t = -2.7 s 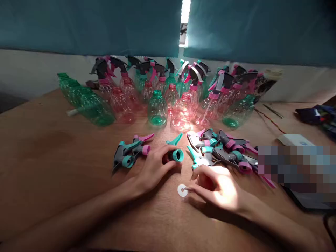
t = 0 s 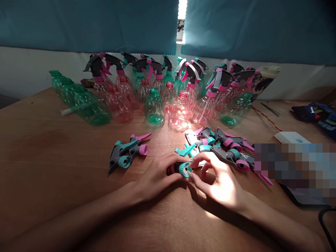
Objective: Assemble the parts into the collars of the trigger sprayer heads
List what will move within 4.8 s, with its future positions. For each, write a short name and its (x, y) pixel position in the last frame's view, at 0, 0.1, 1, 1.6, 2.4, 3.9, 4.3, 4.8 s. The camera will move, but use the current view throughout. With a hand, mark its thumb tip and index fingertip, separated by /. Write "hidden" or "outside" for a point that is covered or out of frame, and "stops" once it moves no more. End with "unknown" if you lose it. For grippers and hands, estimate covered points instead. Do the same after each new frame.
teal and gray sprayer head: (179, 166) (179, 166) (180, 165) (181, 166) (210, 138) stops
pink and gray sprayer head: (135, 146) (135, 146) (135, 146) (135, 146) (135, 146) (176, 161) stops
left hand: (185, 177)/(192, 165) (186, 177)/(193, 164) (187, 175)/(194, 164) (189, 177)/(194, 164) (216, 147)/(224, 134) (178, 170)/(182, 162) stops
right hand: (193, 175)/(192, 166) (192, 176)/(192, 165) (194, 173)/(188, 161) (194, 173)/(187, 164) (212, 185)/(218, 185) (187, 179)/(183, 163) (184, 180)/(179, 160) (182, 177)/(179, 161)

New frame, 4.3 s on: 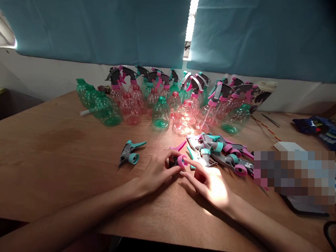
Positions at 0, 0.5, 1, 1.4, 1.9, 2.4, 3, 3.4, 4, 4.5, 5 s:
pink and gray sprayer head: (177, 159) (178, 160) (180, 162) (181, 162) (182, 165) (180, 161) (180, 166) (176, 157) (182, 166) (181, 168) (180, 169)
white ring washer: (184, 162) (183, 163) (184, 168) (184, 169) (184, 167) (184, 166) (185, 171) (191, 168) (187, 169) (187, 174) (186, 175)
left hand: (181, 168)/(183, 159) (182, 169)/(185, 160) (181, 170)/(187, 163) (181, 171)/(187, 165) (184, 174)/(188, 170) (181, 169)/(185, 162) (183, 172)/(188, 169) (179, 164)/(182, 158) (184, 176)/(187, 168) stops
right hand: (185, 177)/(181, 160) (184, 174)/(182, 161) (184, 177)/(184, 164) (184, 178)/(182, 165) (183, 180)/(181, 166) (189, 174)/(188, 169) (190, 173)/(186, 170) (197, 171)/(193, 167) (192, 177)/(189, 172) stops

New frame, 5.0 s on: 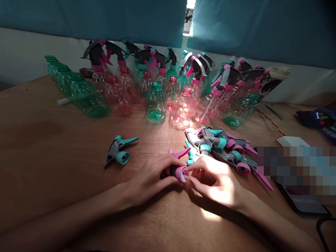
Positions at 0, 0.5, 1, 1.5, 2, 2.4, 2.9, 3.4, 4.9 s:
pink and gray sprayer head: (177, 169) (178, 170) (179, 167) (186, 163) (244, 141) (244, 147) stops
white ring washer: (184, 176) (185, 174) (185, 172) (184, 163) (221, 137) (224, 140) (224, 140) hidden hidden
teal and gray sprayer head: (116, 150) (116, 150) (116, 150) (116, 150) (116, 150) (116, 150) (114, 157) (165, 161) (178, 157)
left hand: (183, 181)/(186, 172) (185, 180)/(186, 173) (183, 179)/(188, 169) (182, 169)/(188, 159) (223, 143)/(237, 130) (187, 145)/(194, 140) (120, 169)/(127, 153) (170, 167)/(177, 157) (179, 166)/(183, 157)
right hand: (191, 181)/(185, 173) (187, 181)/(182, 173) (192, 178)/(184, 172) (199, 167)/(195, 166) (202, 198)/(196, 196) (202, 198)/(195, 197) (193, 179)/(190, 183) (199, 167)/(195, 161) (193, 169)/(182, 159)

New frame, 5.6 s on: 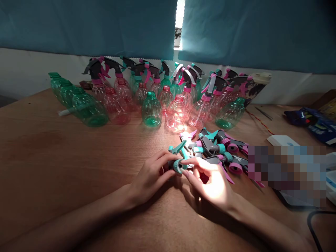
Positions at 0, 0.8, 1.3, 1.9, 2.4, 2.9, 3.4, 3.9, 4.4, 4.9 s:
teal and gray sprayer head: (175, 163) (177, 169) (162, 152) (158, 148) (155, 150) (158, 153) (160, 158) (162, 156) (163, 157) (165, 158)
white ring washer: (181, 167) (184, 174) (185, 172) (171, 186) (171, 190) (168, 152) (170, 156) (170, 155) (170, 157) (170, 160)
left hand: (174, 170)/(181, 162) (179, 176)/(184, 171) (168, 158)/(172, 152) (163, 153)/(165, 147) (162, 153)/(165, 147) (166, 158)/(168, 152) (171, 164)/(170, 159) (170, 163)/(172, 154) (167, 163)/(173, 155) (171, 165)/(176, 162)
right hand: (184, 172)/(181, 167) (189, 169)/(186, 178) (192, 168)/(189, 176) (179, 197)/(177, 187) (170, 195)/(171, 187) (168, 152)/(170, 151) (162, 153)/(168, 160) (175, 155)/(171, 151) (178, 156)/(167, 142) (176, 157)/(165, 145)

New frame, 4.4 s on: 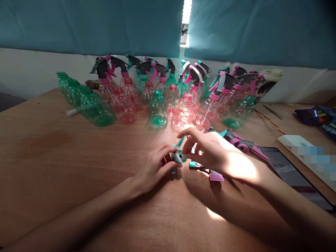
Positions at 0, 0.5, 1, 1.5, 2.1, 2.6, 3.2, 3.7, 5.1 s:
pink and gray sprayer head: (240, 143) (240, 143) (240, 143) (240, 143) (240, 143) (240, 143) (240, 143) (235, 135) hidden
teal and gray sprayer head: (177, 157) (179, 159) (178, 157) (178, 157) (177, 152) (181, 153) (213, 141) (210, 148) hidden
pink and gray sprayer head: (248, 166) (248, 166) (248, 166) (248, 166) (248, 166) (248, 166) (248, 166) (246, 161) (247, 146)
pink and gray sprayer head: (217, 172) (217, 172) (217, 172) (217, 172) (217, 172) (217, 172) (217, 172) (243, 169) (231, 181)
left hand: (177, 162)/(183, 155) (181, 165)/(185, 162) (180, 163)/(189, 155) (178, 163)/(188, 160) (175, 158)/(184, 148) (182, 160)/(186, 148) (220, 147)/(220, 137) (218, 153)/(215, 144) (212, 184)/(217, 183)
right hand: (188, 155)/(177, 141) (187, 157)/(175, 144) (188, 157)/(179, 148) (187, 157)/(182, 154) (190, 145)/(187, 141) (243, 143)/(237, 131) (269, 179)/(260, 165) (241, 158)/(234, 140) (247, 151)/(244, 144)

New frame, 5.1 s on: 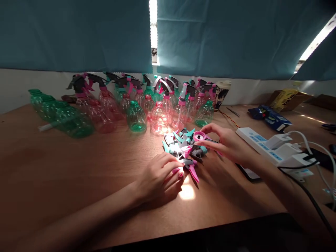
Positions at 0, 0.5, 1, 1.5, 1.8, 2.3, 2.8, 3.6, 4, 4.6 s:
pink and gray sprayer head: (201, 139) (160, 154) (162, 157) (159, 157) (149, 158) (153, 157) (153, 159) (156, 161) (157, 164) (149, 153)
white ring washer: (199, 137) (160, 150) (164, 155) (160, 156) (158, 156) (155, 157) (156, 160) (158, 161) (159, 163) (160, 160)
pink and gray sprayer head: (187, 165) (177, 168) stops
teal and gray sprayer head: hidden hidden (191, 161) (205, 162) (204, 160) (203, 156) stops
left hand: (179, 172)/(182, 171) (162, 166)/(160, 149) (160, 167)/(162, 151) (163, 170)/(161, 154) (155, 162)/(150, 156) (155, 162)/(155, 155) (155, 164)/(158, 155) (155, 165)/(161, 157) (158, 167)/(162, 160) (150, 157)/(152, 152)
right hand: (198, 142)/(199, 137) (155, 154)/(162, 152) (193, 172)/(193, 154) (203, 166)/(203, 157) (167, 150)/(165, 146) (164, 152)/(161, 152) (161, 160)/(156, 158) (158, 160)/(157, 161) (160, 161)/(161, 164) (162, 159)/(161, 161)

